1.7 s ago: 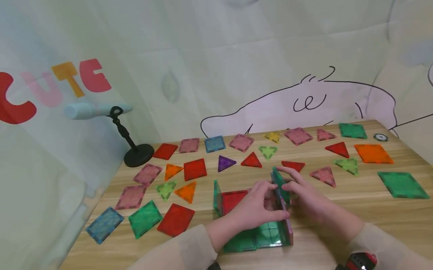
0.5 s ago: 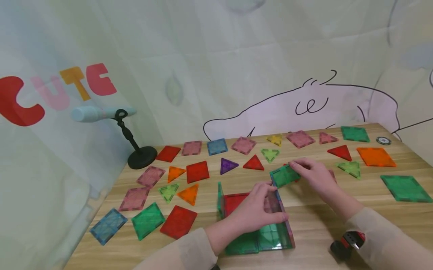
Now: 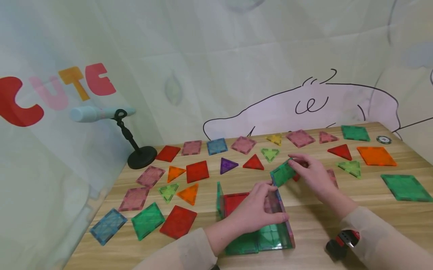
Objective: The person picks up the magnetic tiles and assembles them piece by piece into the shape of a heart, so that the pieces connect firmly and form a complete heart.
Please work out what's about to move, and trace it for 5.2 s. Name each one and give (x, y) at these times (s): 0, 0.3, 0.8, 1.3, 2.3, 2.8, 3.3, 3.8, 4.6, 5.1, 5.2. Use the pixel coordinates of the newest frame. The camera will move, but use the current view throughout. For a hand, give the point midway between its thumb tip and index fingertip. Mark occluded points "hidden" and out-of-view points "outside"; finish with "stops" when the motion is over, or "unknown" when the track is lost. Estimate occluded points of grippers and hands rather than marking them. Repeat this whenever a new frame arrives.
green square magnetic tile: (283, 173) (279, 171) (273, 171) (269, 172) (261, 181) (258, 185) stops
green square magnetic tile: (406, 187) (406, 187) (406, 187) (406, 187) (406, 187) (406, 187) hidden hidden (280, 169) (270, 168) (270, 168)
left hand: (274, 199) (274, 199) (275, 200) (274, 201) (276, 198) (275, 199) (276, 200) (275, 198) (268, 178) (258, 166) (258, 166)
right hand: (279, 156) (274, 156) (264, 157) (264, 160) (264, 168) (321, 161) unknown

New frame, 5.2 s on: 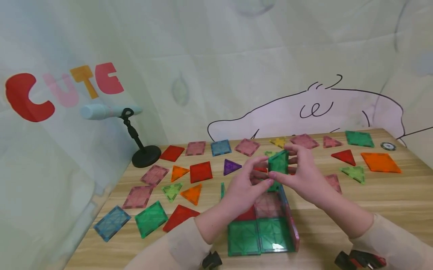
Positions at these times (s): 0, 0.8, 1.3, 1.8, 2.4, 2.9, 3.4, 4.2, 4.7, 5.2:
green square magnetic tile: (278, 166) (243, 166) (236, 169) (239, 181) (239, 185) stops
orange square magnetic tile: (380, 163) (380, 163) (380, 163) (380, 163) (380, 163) (380, 163) (380, 163) (377, 162) (356, 160) (334, 158)
left hand: (262, 167) (224, 158) (218, 161) (221, 174) (226, 180) (224, 180) stops
right hand: (268, 159) (250, 155) (242, 161) (243, 174) (242, 178) (245, 179) (250, 179) (361, 157) unknown

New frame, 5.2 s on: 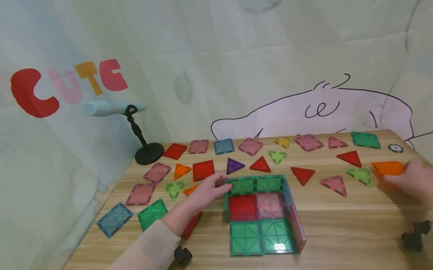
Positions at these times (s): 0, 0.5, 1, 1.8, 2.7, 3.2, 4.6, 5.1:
orange square magnetic tile: (341, 159) (316, 156) (264, 178) (234, 204) (227, 231) stops
red square magnetic tile: (192, 225) (192, 225) (192, 225) (192, 225) (192, 225) (192, 225) (204, 218) (209, 235)
left hand: (224, 181) (225, 180) (235, 171) (227, 191) (225, 225) (205, 204) (203, 212) (206, 230)

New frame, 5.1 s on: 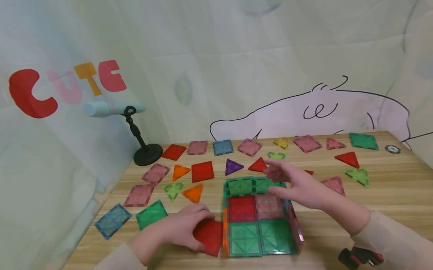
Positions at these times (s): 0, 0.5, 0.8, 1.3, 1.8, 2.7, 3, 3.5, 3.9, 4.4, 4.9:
red square magnetic tile: (208, 236) (202, 228) (207, 201) (248, 208) (249, 232) (245, 252) stops
left hand: (205, 231) (198, 224) (204, 200) (235, 200) (230, 217) (222, 224) (206, 183) (199, 170) (199, 170) (203, 165) (202, 166)
right hand: (257, 173) (258, 172) (246, 180) (245, 187) (255, 213) (253, 237) (254, 215) (257, 204) (258, 202) (263, 196) (262, 194)

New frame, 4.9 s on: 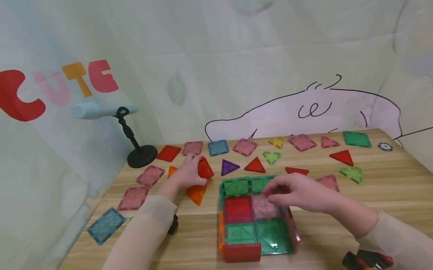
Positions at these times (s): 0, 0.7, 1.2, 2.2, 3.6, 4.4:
red square magnetic tile: (204, 169) (214, 161) (243, 181) (273, 218) (278, 253) (277, 253)
left hand: (198, 166) (210, 160) (239, 177) (249, 201) (257, 248) (258, 248)
right hand: (258, 195) (253, 183) (245, 171) (273, 197) (285, 244) (281, 247)

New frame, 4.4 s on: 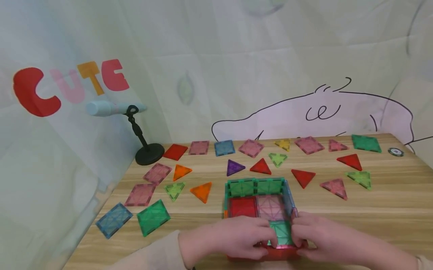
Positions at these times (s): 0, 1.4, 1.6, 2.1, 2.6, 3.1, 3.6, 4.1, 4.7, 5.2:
green square magnetic tile: (154, 218) (157, 220) (159, 219) (188, 190) (244, 192) (242, 196) stops
blue square magnetic tile: (114, 221) (114, 221) (114, 221) (114, 221) (114, 221) (114, 221) (114, 221) (120, 218) (140, 193) (237, 182)
left hand: (262, 248) (159, 215) (158, 219) (187, 191) (241, 190) (207, 179) (147, 188) (120, 211) (141, 185) (231, 174)
right hand: (286, 248) (283, 226) (281, 225) (277, 216) (273, 208) (275, 206) (275, 206) (278, 206) (285, 196) (258, 178)

